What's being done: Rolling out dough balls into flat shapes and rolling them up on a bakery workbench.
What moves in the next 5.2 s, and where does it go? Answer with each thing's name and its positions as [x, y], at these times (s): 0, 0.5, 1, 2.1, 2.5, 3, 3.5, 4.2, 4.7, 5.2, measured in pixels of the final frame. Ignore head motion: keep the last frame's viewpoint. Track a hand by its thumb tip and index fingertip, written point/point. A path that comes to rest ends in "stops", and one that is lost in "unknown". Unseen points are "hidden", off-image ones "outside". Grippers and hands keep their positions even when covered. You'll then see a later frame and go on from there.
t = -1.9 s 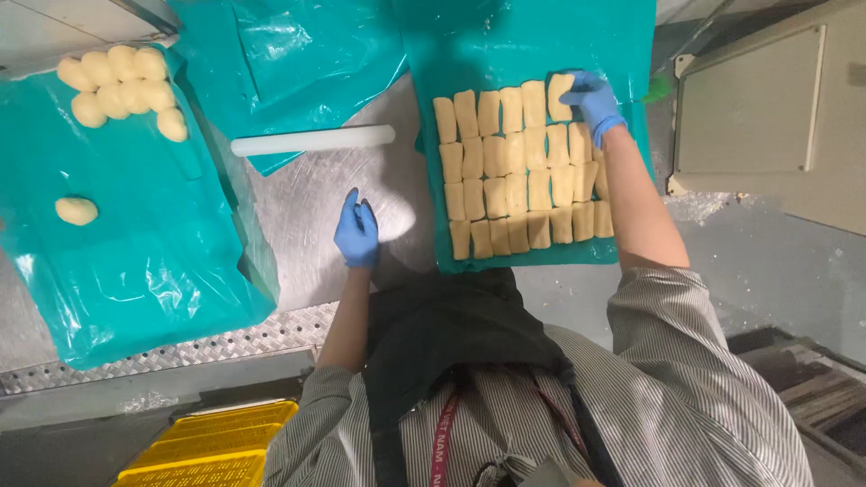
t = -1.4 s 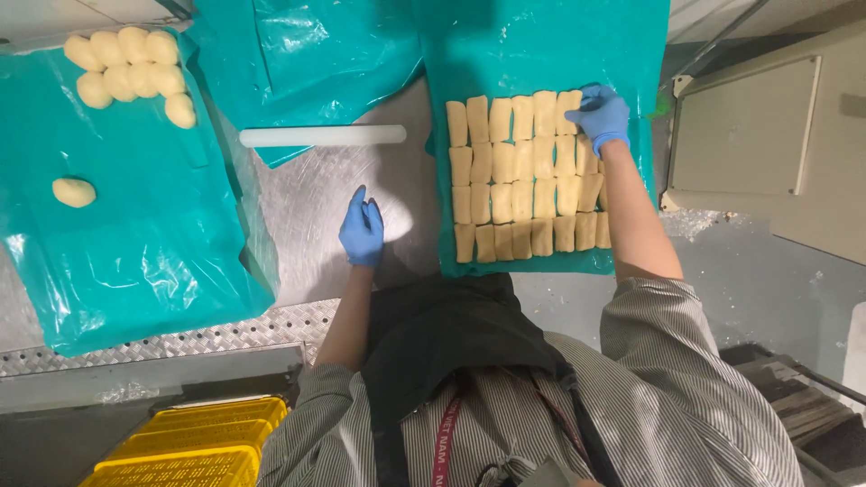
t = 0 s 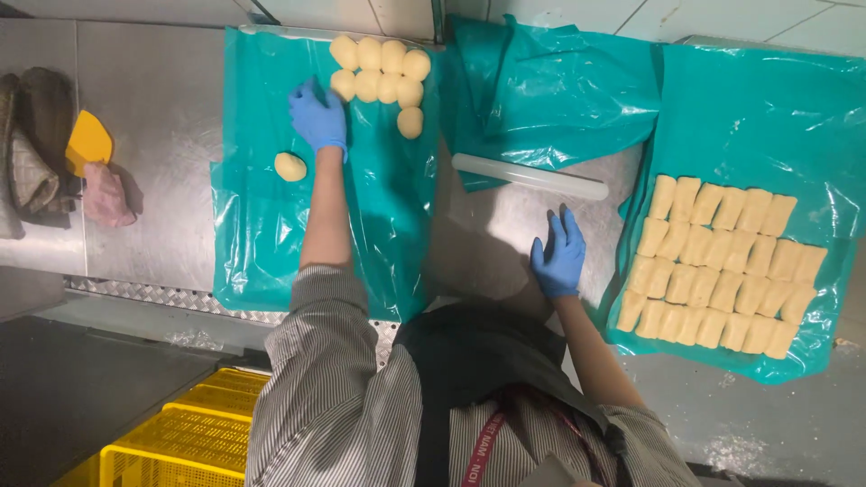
pale yellow dough portion: [290, 166] [310, 169] [553, 232] [532, 238] [536, 241] [538, 248] [540, 249] [545, 225] [539, 234] [546, 238]
white rolling pin: [529, 177] [529, 177] [529, 177] [529, 177] [559, 168] [548, 256] [553, 238] [561, 210] [555, 218] [563, 208]
left hand: [332, 95]/[308, 82] [328, 167]/[306, 159] [520, 220]/[519, 203] [516, 241]/[519, 227] [507, 158]/[519, 137] [493, 254]/[509, 236] [515, 220]/[510, 178] [528, 164]/[521, 123] [520, 226]/[530, 216] [524, 214]/[537, 199]
right hand: [536, 240]/[552, 212] [542, 236]/[556, 211] [568, 237]/[569, 224] [537, 253]/[542, 230] [580, 187]/[586, 158] [562, 274]/[561, 251] [562, 236]/[575, 207] [553, 246]/[547, 234] [546, 249]/[546, 235] [561, 252]/[557, 233]

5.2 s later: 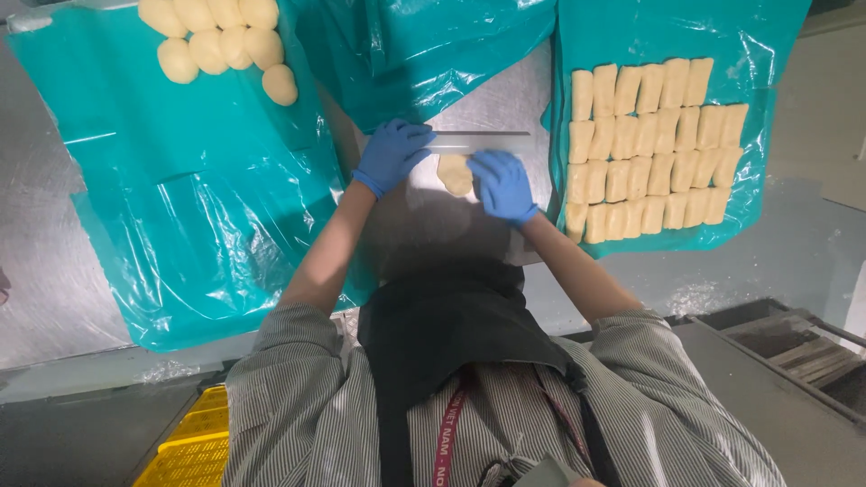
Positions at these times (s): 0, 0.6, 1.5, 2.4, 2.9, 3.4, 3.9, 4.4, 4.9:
pale yellow dough portion: [455, 174] [454, 171] [454, 171] [454, 171] [461, 181] [456, 188] [450, 193] stops
white rolling pin: [451, 142] [455, 152] [458, 203] [451, 118] [440, 110] stops
left hand: [426, 154]/[434, 133] [427, 169]/[431, 144] [429, 202]/[405, 161] [410, 83]/[376, 40] [449, 164]/[451, 143] [446, 161]/[447, 137] [442, 166]/[440, 142] [442, 160]/[438, 136] [440, 136]/[432, 123]
right hand: [476, 183]/[462, 166] [485, 157]/[476, 132] [476, 205]/[489, 167] [474, 76]/[500, 25] [470, 149]/[466, 142] [457, 162]/[452, 134] [459, 166]/[454, 141] [454, 160]/[449, 132] [451, 135]/[451, 119]

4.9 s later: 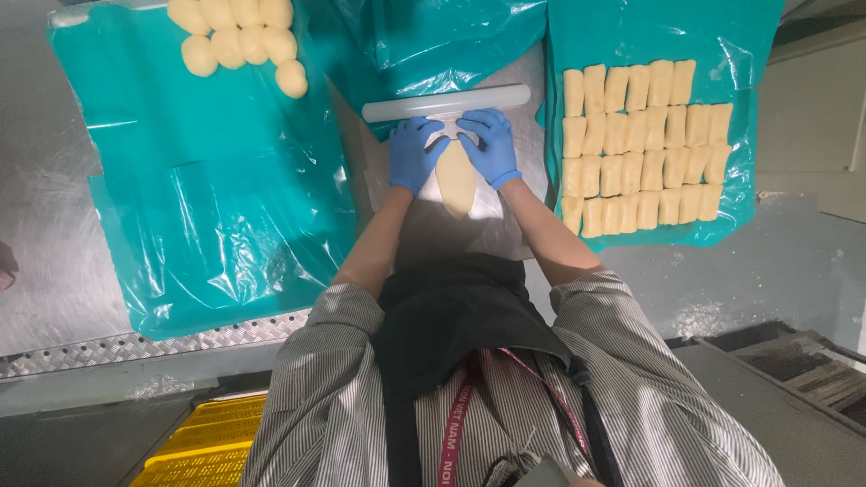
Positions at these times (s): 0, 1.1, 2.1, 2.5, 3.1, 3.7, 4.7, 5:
pale yellow dough portion: [456, 177] [461, 166] [461, 166] [461, 166] [461, 166] [457, 199] [458, 210] [457, 209]
white rolling pin: [447, 103] [453, 142] [459, 150] [464, 233] [450, 144] [443, 120] stops
left hand: [447, 140]/[441, 128] [430, 144]/[402, 107] [433, 127]/[407, 91] [439, 250]/[434, 216] [424, 118]/[403, 77] [458, 168]/[450, 137] [445, 180]/[447, 157] [446, 190]/[441, 158]
right hand: [458, 139]/[458, 124] [470, 146]/[485, 105] [470, 134]/[488, 91] [486, 250]/[481, 222] [471, 114]/[485, 65] [464, 165]/[459, 135] [467, 172]/[461, 147] [464, 186]/[470, 146]

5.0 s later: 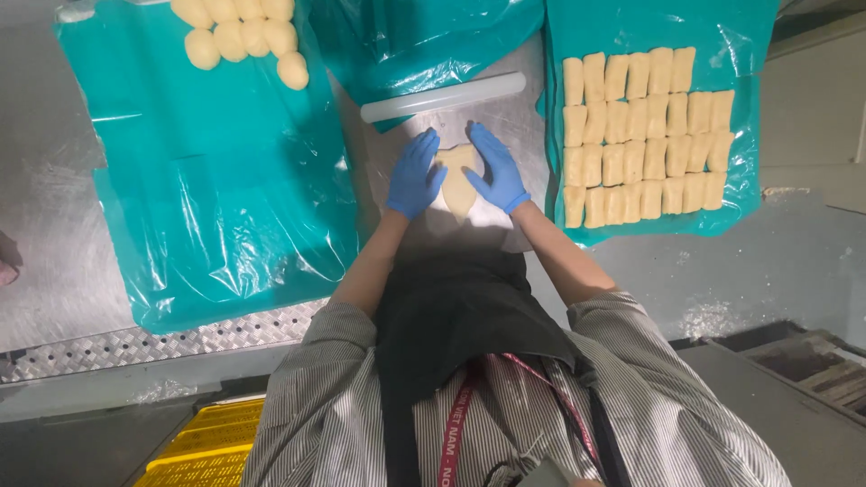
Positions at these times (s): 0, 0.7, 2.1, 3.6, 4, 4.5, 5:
pale yellow dough portion: [457, 180] [456, 173] [456, 163] [453, 158] [454, 165] [476, 151] [508, 136]
left hand: [448, 176]/[442, 143] [461, 208]/[449, 150] [455, 175]/[439, 128] [443, 156]/[442, 155] [430, 168]/[430, 166] [462, 162]/[458, 152] [487, 152]/[478, 143]
right hand: [466, 171]/[470, 130] [461, 200]/[463, 148] [462, 182]/[464, 120] [464, 155]/[458, 148] [465, 165]/[462, 158] [472, 160]/[476, 149] [500, 149]/[495, 142]

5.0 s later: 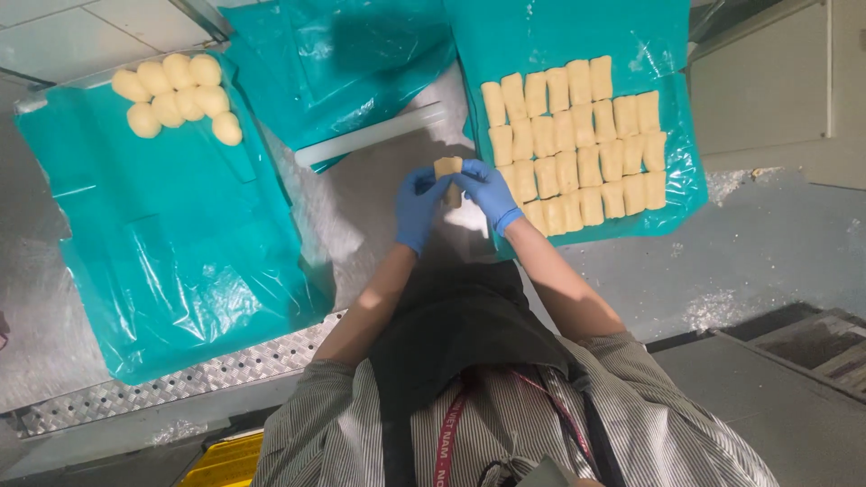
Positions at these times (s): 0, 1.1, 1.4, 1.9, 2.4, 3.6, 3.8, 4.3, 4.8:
pale yellow dough portion: [448, 170] [587, 98] [602, 94] [560, 100] stops
pale yellow dough portion: [143, 120] [143, 120] [143, 120] [143, 120] [101, 161] [361, 235] [360, 229] [361, 225] [354, 229]
left hand: [446, 180]/[437, 172] [384, 211]/[377, 197] [390, 216]/[383, 201] [138, 153]/[130, 152] [122, 150]/[122, 146] [375, 238]/[388, 215] [396, 231]/[390, 207] [389, 219]/[385, 198] [390, 227]/[382, 201]
right hand: [457, 177]/[452, 169] [587, 98]/[592, 83] [610, 91]/[619, 79] [385, 204]/[376, 180] [390, 212]/[382, 189] [398, 217]/[393, 197] [394, 226]/[391, 200] [399, 219]/[388, 198] [397, 229]/[388, 201]

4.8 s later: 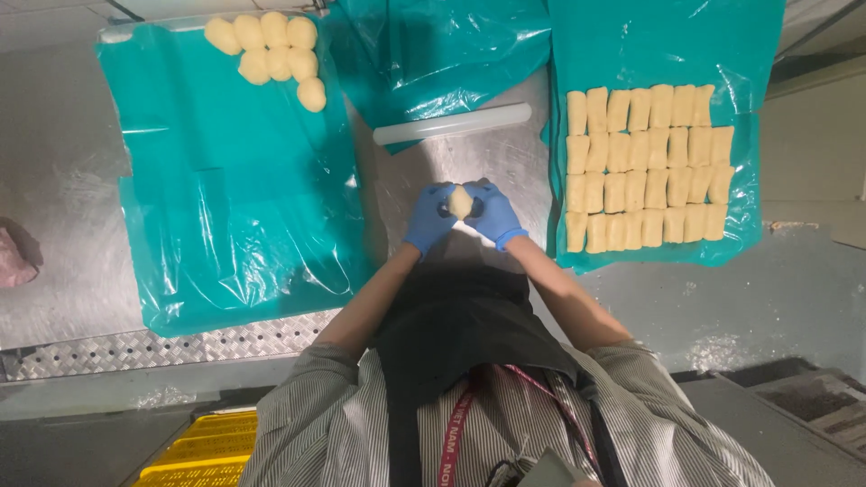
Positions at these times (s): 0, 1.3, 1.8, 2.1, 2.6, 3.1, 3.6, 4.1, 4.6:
pale yellow dough portion: [460, 203] [472, 167] [472, 167] [472, 167] [472, 167] [472, 167] [472, 167] [457, 224] [457, 232]
white rolling pin: [452, 123] [467, 176] [466, 178] [466, 186] [479, 239] [465, 218] [456, 164] [447, 132] [447, 132]
left hand: [454, 215]/[452, 188] [437, 151]/[411, 117] [439, 159]/[420, 123] [442, 141]/[419, 106] [457, 251]/[437, 217] [446, 240]/[433, 206] [441, 183]/[445, 166] [456, 188]/[447, 159] [453, 193]/[455, 175]
right hand: [464, 217]/[462, 188] [485, 159]/[489, 126] [490, 165]/[487, 149] [481, 151]/[474, 118] [492, 249]/[497, 214] [486, 220]/[491, 185] [474, 160]/[471, 159] [457, 187]/[451, 155] [466, 185]/[458, 174]

